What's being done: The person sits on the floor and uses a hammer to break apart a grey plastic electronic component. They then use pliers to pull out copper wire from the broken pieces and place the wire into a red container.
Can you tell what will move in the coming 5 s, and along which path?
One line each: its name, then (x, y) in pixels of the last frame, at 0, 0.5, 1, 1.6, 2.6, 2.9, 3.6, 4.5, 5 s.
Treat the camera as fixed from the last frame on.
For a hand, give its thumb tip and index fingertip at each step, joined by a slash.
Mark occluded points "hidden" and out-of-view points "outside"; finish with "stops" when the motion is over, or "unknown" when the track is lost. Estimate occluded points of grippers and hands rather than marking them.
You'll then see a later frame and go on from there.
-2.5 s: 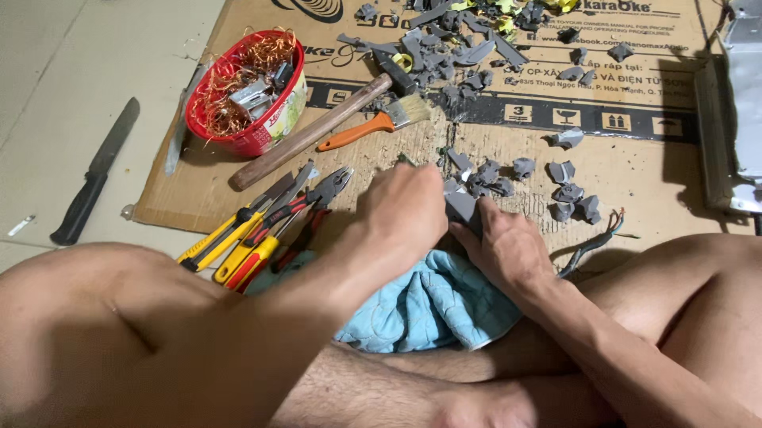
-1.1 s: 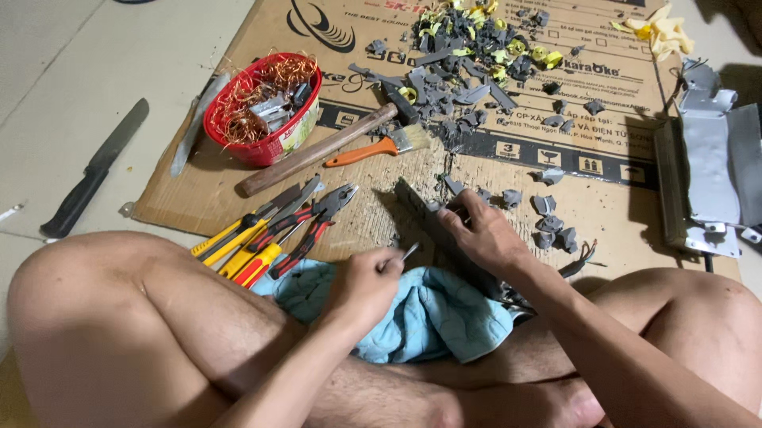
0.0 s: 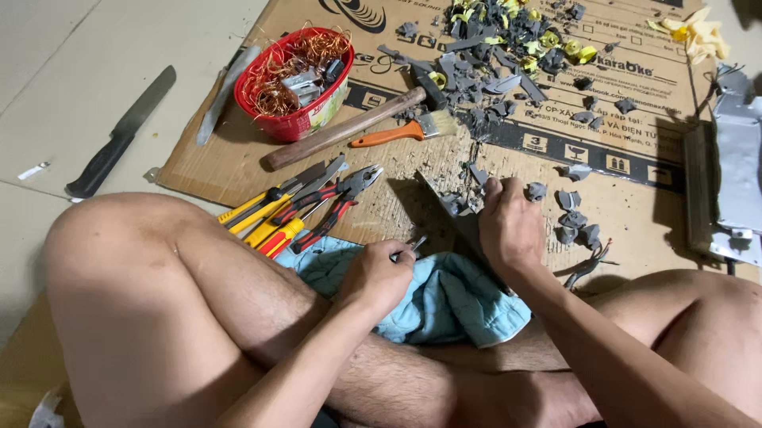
grey potted circuit board with cable: (466, 226) (456, 228) (461, 225) (443, 226) (447, 238) (474, 212) (472, 235) (483, 236) (459, 227)
wooden-handled screwdriver: (405, 251) (405, 253) (405, 254) (403, 255) (401, 249) (400, 248) (425, 247) hidden hidden
left hand: (407, 255)/(411, 254) (408, 257)/(413, 257) (408, 256)/(412, 256) (411, 256)/(412, 256) (403, 252)/(404, 250) (401, 252)/(404, 248) (426, 256)/(428, 255) (469, 243)/(470, 251) (519, 241)/(510, 245)
right hand: (487, 184)/(490, 201) (451, 213)/(465, 209) (467, 201)/(470, 207) (447, 221)/(453, 213) (440, 265)/(472, 241) (473, 241)/(494, 216) (466, 251)/(487, 221) (469, 261)/(491, 219) (486, 245)/(488, 230)

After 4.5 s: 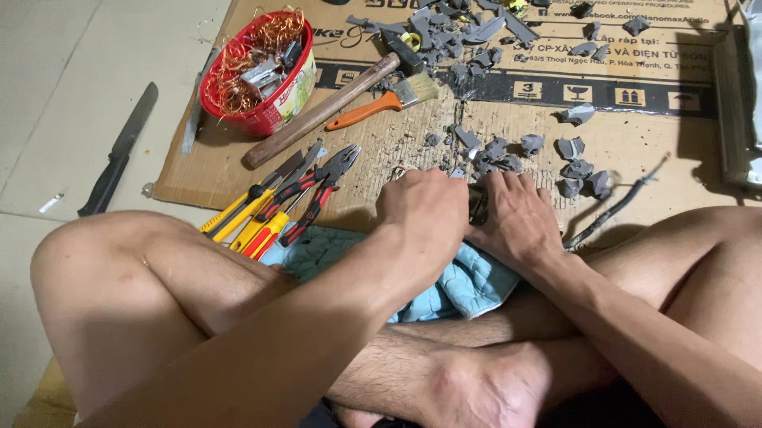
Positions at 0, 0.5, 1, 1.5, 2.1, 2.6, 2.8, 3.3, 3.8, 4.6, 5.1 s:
grey potted circuit board with cable: (476, 202) (448, 196) (473, 199) (447, 192) (438, 182) (417, 155) (426, 199) (425, 193) (420, 186) (422, 189) (425, 191)
wooden-handled screwdriver: hidden hidden hidden hidden hidden (464, 167) (446, 189) (443, 171) (445, 170) stops
wooden-handled hammer: (332, 103) (332, 103) (332, 103) (332, 103) (332, 103) (332, 103) (332, 103) (332, 103) (328, 124) (356, 90) (398, 117)
left hand: (444, 213)/(452, 221) (507, 203)/(501, 208) (435, 189)/(441, 191) (416, 223)/(413, 221) (425, 207)/(419, 212) (471, 189)/(446, 212) (384, 180)/(374, 195) (293, 191)/(279, 190) (288, 169)/(277, 154) (335, 135)/(336, 180) (356, 192)/(354, 192)
right hand: (463, 230)/(483, 183) (479, 211)/(481, 194) (441, 222)/(487, 188) (430, 216)/(472, 187) (429, 210)/(439, 200) (436, 204)/(437, 211) (422, 193)/(430, 207) (427, 182)/(442, 198) (424, 182)/(442, 203) (423, 182)/(442, 199) (427, 181)/(445, 194)

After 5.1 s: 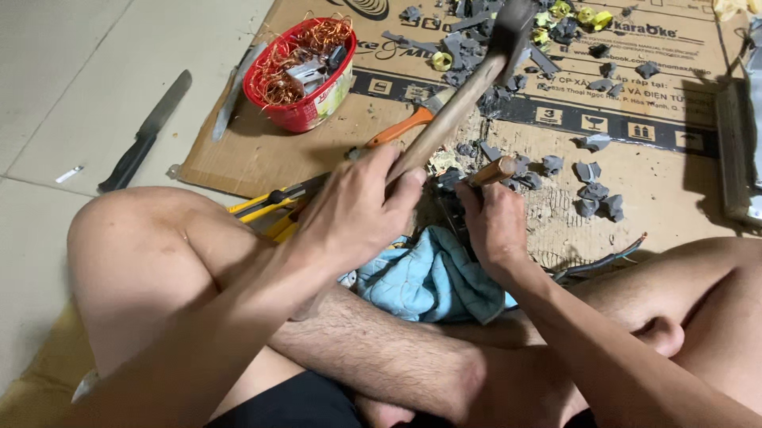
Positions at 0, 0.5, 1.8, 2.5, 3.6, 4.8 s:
grey potted circuit board with cable: (452, 197) (450, 196) (456, 208) (458, 219) (464, 205) (471, 208)
wooden-handled screwdriver: (488, 175) (484, 168) (486, 165) hidden (477, 165) (451, 191)
wooden-handled hammer: (446, 121) (439, 135) (502, 90) (505, 122) (375, 147) (378, 138)
left hand: (421, 178)/(410, 182) (383, 180)/(368, 178) (454, 159)/(424, 148) (463, 187)/(429, 172) (423, 129)/(399, 144) (453, 180)/(433, 202)
right hand: (456, 188)/(471, 203) (457, 185)/(475, 200) (459, 182)/(471, 194) (482, 190)/(478, 186) (444, 240)/(499, 225) (447, 231)/(495, 226)

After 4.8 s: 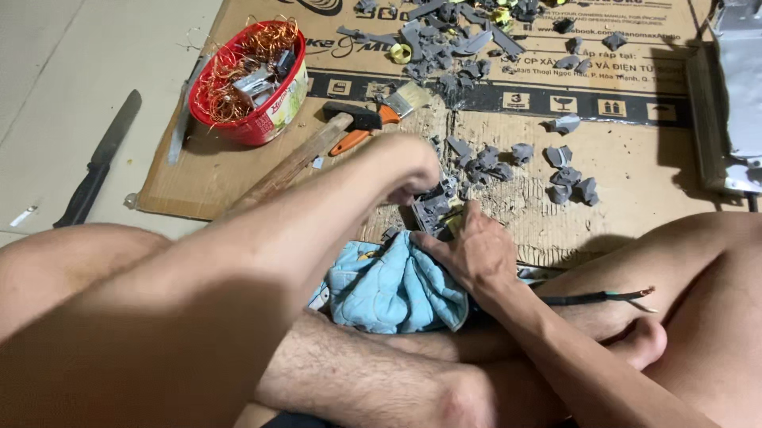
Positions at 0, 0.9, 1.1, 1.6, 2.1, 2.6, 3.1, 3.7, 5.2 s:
grey potted circuit board with cable: (438, 209) (442, 201) (443, 190) (441, 204) (421, 158) (438, 195) (437, 198) (440, 207) (437, 194)
left hand: (420, 180)/(400, 205) (417, 213)/(413, 207) (427, 221)/(423, 219) (419, 172)/(402, 186) (452, 199)/(451, 205) (433, 229)/(432, 223) (409, 210)/(415, 215) (432, 167)/(424, 172) (424, 228)/(429, 223)
right hand: (415, 236)/(465, 224) (433, 231)/(465, 208) (436, 234)/(461, 211) (419, 228)/(460, 210) (442, 229)/(465, 213) (443, 234)/(461, 213) (422, 231)/(464, 211) (421, 228)/(463, 210) (441, 226)/(464, 211)

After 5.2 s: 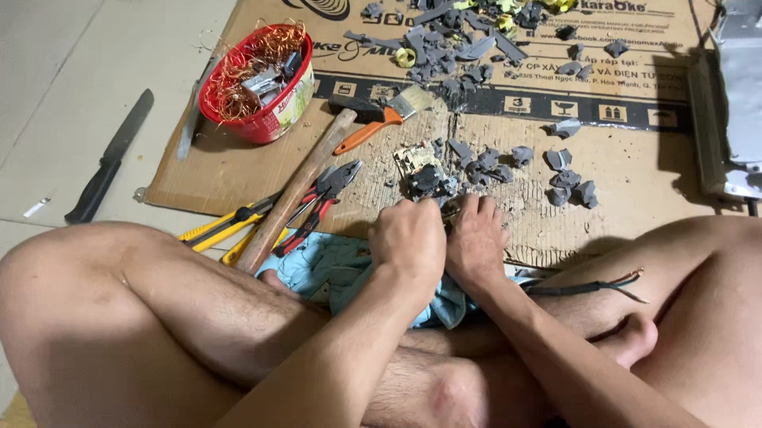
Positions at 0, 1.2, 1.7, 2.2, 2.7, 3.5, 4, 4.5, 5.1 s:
grey potted circuit board with cable: (437, 194) (432, 196) (434, 194) (424, 185) (427, 202) (434, 201) (436, 201) (426, 192) (434, 205)
wooden-handled screwdriver: hidden hidden hidden hidden hidden (408, 233) (367, 212) stops
small grey metal piece: hidden hidden hidden hidden hidden (355, 177) (362, 181) (389, 240) hidden
left hand: (422, 224)/(427, 221) (421, 231)/(420, 211) (429, 236)/(425, 208) (430, 238)/(430, 229) (433, 262)/(428, 250) (415, 246)/(416, 237) (351, 199)/(356, 178) (391, 237)/(395, 230) (333, 214)/(322, 193)
right hand: (440, 226)/(464, 211) (432, 228)/(461, 212) (429, 233)/(462, 208) (407, 195)/(439, 177) (411, 181)/(408, 174) (428, 229)/(461, 215) (428, 240)/(459, 212) (400, 229)/(401, 230) (420, 243)/(466, 208)

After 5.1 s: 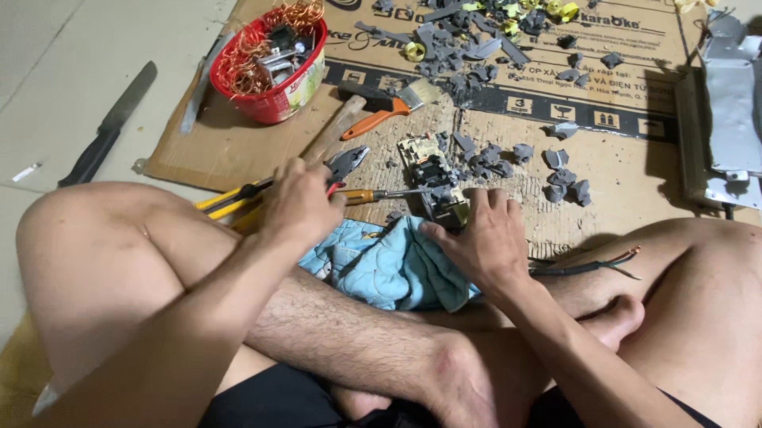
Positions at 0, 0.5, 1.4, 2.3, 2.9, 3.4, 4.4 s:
grey potted circuit board with cable: (441, 193) (444, 189) (434, 209) (443, 209) (434, 203) stops
wooden-handled screwdriver: (373, 195) (382, 208) hidden hidden (398, 225) hidden hidden
left hand: (341, 196)/(330, 177) (375, 224)/(375, 215) (387, 205)/(376, 214) (414, 187)/(411, 196) (390, 234)/(394, 237) (394, 229)/(397, 237) (391, 184)/(388, 192)
right hand: (425, 229)/(470, 198) (442, 223)/(473, 201) (435, 226)/(443, 193) (424, 228)/(440, 197) (425, 214)/(445, 194) (425, 218)/(446, 195) (426, 221)/(445, 199)

